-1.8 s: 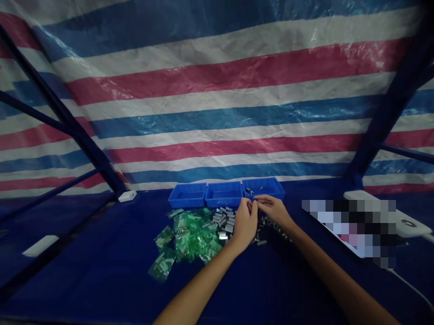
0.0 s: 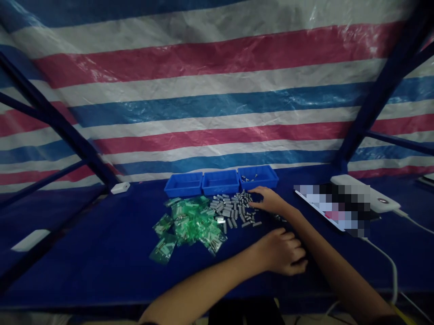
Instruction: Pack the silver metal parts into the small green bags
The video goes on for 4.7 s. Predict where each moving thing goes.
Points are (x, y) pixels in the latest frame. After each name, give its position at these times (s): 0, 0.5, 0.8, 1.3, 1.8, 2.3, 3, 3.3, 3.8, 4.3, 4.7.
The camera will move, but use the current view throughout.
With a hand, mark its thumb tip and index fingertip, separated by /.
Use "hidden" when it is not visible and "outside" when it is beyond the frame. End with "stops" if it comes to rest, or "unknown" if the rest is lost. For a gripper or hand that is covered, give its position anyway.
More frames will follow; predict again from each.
small silver metal part: hidden hidden hidden hidden (249, 187) (247, 187) (256, 187) (265, 179) (263, 177) hidden hidden
left hand: (308, 265)/(295, 257) (285, 228)/(276, 230) (269, 209)/(267, 212) (259, 201)/(261, 201) (244, 189)/(245, 194) (246, 189)/(250, 196) (270, 209)/(271, 210) (285, 232)/(283, 231) (287, 239)/(282, 237) (273, 219)/(270, 215) (268, 215)/(263, 205)
right hand: (250, 203)/(248, 192) (253, 199)/(247, 196) (257, 199)/(249, 196) (254, 197)/(250, 193) (250, 187)/(248, 184) (249, 188)/(247, 185) (255, 180)/(253, 188) (265, 174)/(263, 180) (263, 177)/(263, 175) (259, 191)/(259, 192) (258, 195)/(258, 194)

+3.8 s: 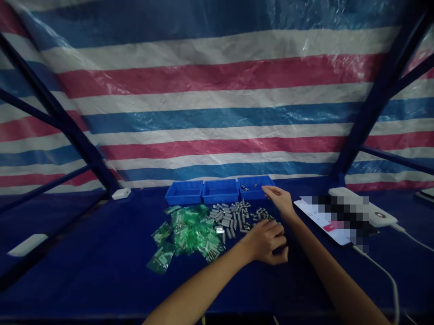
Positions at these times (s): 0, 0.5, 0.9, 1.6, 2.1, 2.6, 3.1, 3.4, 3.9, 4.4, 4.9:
small silver metal part: hidden hidden hidden hidden hidden hidden hidden hidden (252, 204) (244, 199) (244, 195)
left hand: (287, 251)/(281, 249) (273, 231)/(270, 227) (268, 226)/(263, 215) (265, 224)/(261, 214) (261, 219)/(259, 211) (258, 214)/(256, 211) (255, 213)/(256, 212) (242, 203)/(245, 203) (246, 204)/(248, 206) (242, 199)/(244, 205) (245, 199)/(249, 202)
right hand: (263, 187)/(263, 186) (259, 201)/(259, 203) (258, 206)/(258, 204) (257, 206)/(254, 204) (256, 204)/(252, 203) (255, 205)/(250, 203) (255, 206)/(251, 205) (254, 207)/(251, 203) (255, 205)/(252, 203) (248, 204)/(245, 198) (248, 204)/(244, 196)

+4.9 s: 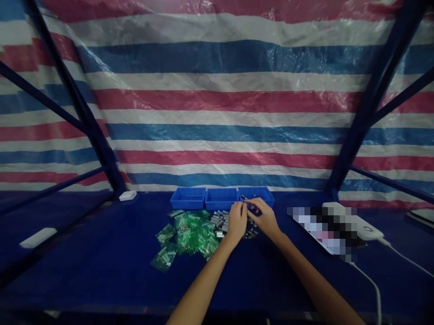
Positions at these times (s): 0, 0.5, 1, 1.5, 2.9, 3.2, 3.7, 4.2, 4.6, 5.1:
small silver metal part: hidden hidden hidden hidden hidden hidden hidden (252, 217) (249, 214) (248, 209)
left hand: (245, 205)/(249, 209) (237, 201)/(241, 210) (240, 202)/(243, 213) (244, 203)/(247, 215) (248, 215)/(249, 217) (249, 216)/(250, 218) (254, 223)/(254, 225) (250, 221)/(252, 223) (247, 217)/(249, 216) (248, 210)/(249, 219)
right hand: (248, 210)/(245, 203) (245, 212)/(240, 206) (246, 211)/(243, 207) (248, 209)/(246, 205) (252, 218)/(250, 215) (253, 222)/(249, 217) (254, 220)/(250, 217) (252, 222)/(250, 218) (250, 222)/(248, 217) (250, 215)/(247, 205)

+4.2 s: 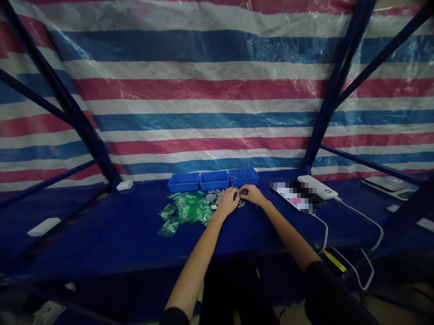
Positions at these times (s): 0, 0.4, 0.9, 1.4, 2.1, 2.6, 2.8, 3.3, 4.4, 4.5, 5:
small silver metal part: (239, 191) (236, 190) (235, 185) (233, 185) (245, 181) hidden hidden hidden hidden hidden hidden
left hand: (238, 194)/(239, 196) (235, 191)/(237, 191) (235, 186)/(236, 192) (233, 184)/(235, 194) (239, 192)/(239, 196) (244, 202)/(244, 199) (244, 200)/(243, 200) (242, 196)/(242, 199) (233, 184)/(235, 191) stops
right hand: (240, 196)/(238, 194) (238, 196)/(236, 192) (237, 189)/(235, 182) (235, 186)/(233, 186) (245, 180)/(242, 181) (243, 193)/(243, 191) (243, 194)/(242, 194) (242, 195)/(238, 192) (236, 189)/(235, 182) (236, 188)/(234, 183) (236, 183)/(236, 190)

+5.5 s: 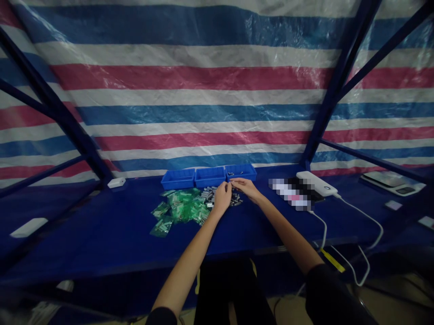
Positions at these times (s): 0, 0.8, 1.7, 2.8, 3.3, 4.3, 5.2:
small silver metal part: (230, 181) (242, 179) hidden hidden hidden hidden hidden
small silver metal part: hidden hidden hidden (232, 182) (232, 182) (243, 174) (245, 175)
left hand: (230, 183)/(231, 190) (237, 192)/(235, 193) (236, 193)/(234, 191) (232, 184)/(233, 184) (232, 184)/(232, 185) (235, 190)/(236, 190) (249, 200)/(249, 199)
right hand: (232, 183)/(230, 181) (241, 181)/(241, 178) (240, 192)/(239, 192) (234, 183)/(231, 181) (234, 183)/(231, 182) (243, 175)/(243, 174) (244, 175)/(243, 175)

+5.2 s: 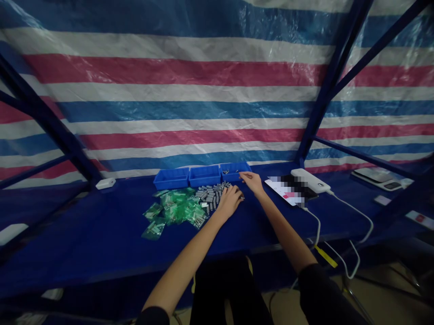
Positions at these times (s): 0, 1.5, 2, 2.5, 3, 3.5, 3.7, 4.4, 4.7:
small silver metal part: hidden hidden hidden hidden (227, 181) (231, 181) (236, 177) (239, 178) hidden
left hand: (244, 199)/(245, 198) (227, 181)/(227, 182) (242, 203)/(237, 198) (235, 191)/(234, 191) (226, 180)/(226, 183) (230, 185)/(231, 187) (239, 195)/(239, 191) (242, 199)/(241, 196) (241, 196)/(238, 195)
right hand: (239, 173)/(238, 174) (229, 181)/(226, 181) (237, 172)/(235, 166) (232, 177)/(229, 175) (228, 183)/(226, 183) (230, 181)/(230, 180) (236, 176)/(234, 177) (238, 176)/(237, 178) (236, 174)/(235, 168)

